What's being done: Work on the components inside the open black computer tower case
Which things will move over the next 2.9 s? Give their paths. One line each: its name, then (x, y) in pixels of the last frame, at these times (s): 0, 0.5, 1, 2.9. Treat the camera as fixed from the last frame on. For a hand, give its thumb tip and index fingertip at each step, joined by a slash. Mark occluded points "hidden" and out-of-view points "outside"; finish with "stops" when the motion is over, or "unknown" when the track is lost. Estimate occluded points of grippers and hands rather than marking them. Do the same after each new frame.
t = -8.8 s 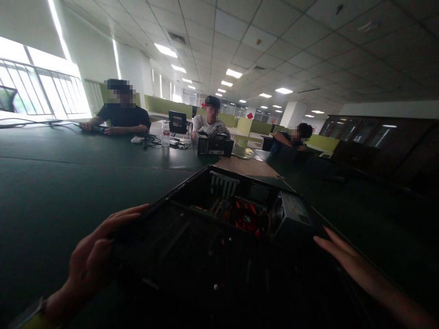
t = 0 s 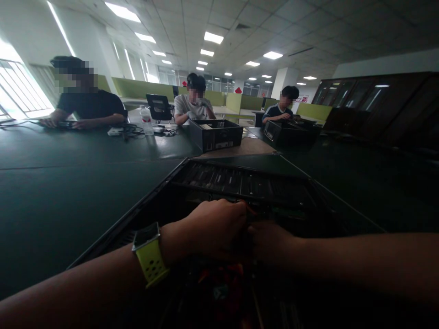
orange and black power cable bundle: (248, 215) (244, 216) (244, 215) (238, 210)
left hand: (246, 223)/(246, 223) (239, 225)/(245, 226) (239, 222)/(246, 218) (211, 244)/(212, 244)

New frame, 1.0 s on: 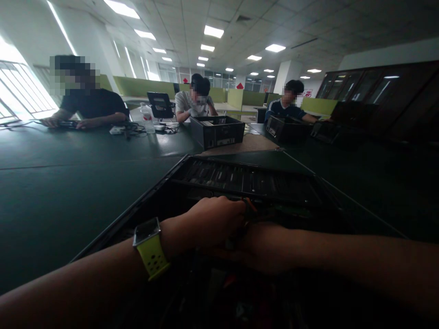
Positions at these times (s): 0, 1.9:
left hand: (240, 220)/(247, 216) (212, 242)/(213, 241)
right hand: (234, 265)/(229, 257) (231, 251)/(233, 244)

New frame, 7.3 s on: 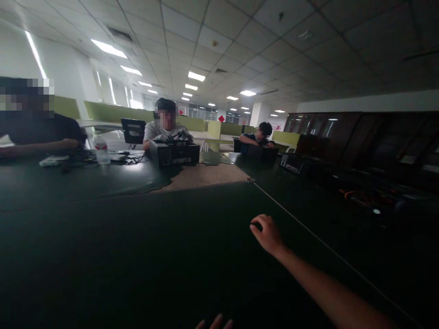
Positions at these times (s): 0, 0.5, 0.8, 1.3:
right hand: (252, 224)/(252, 223) outside outside outside

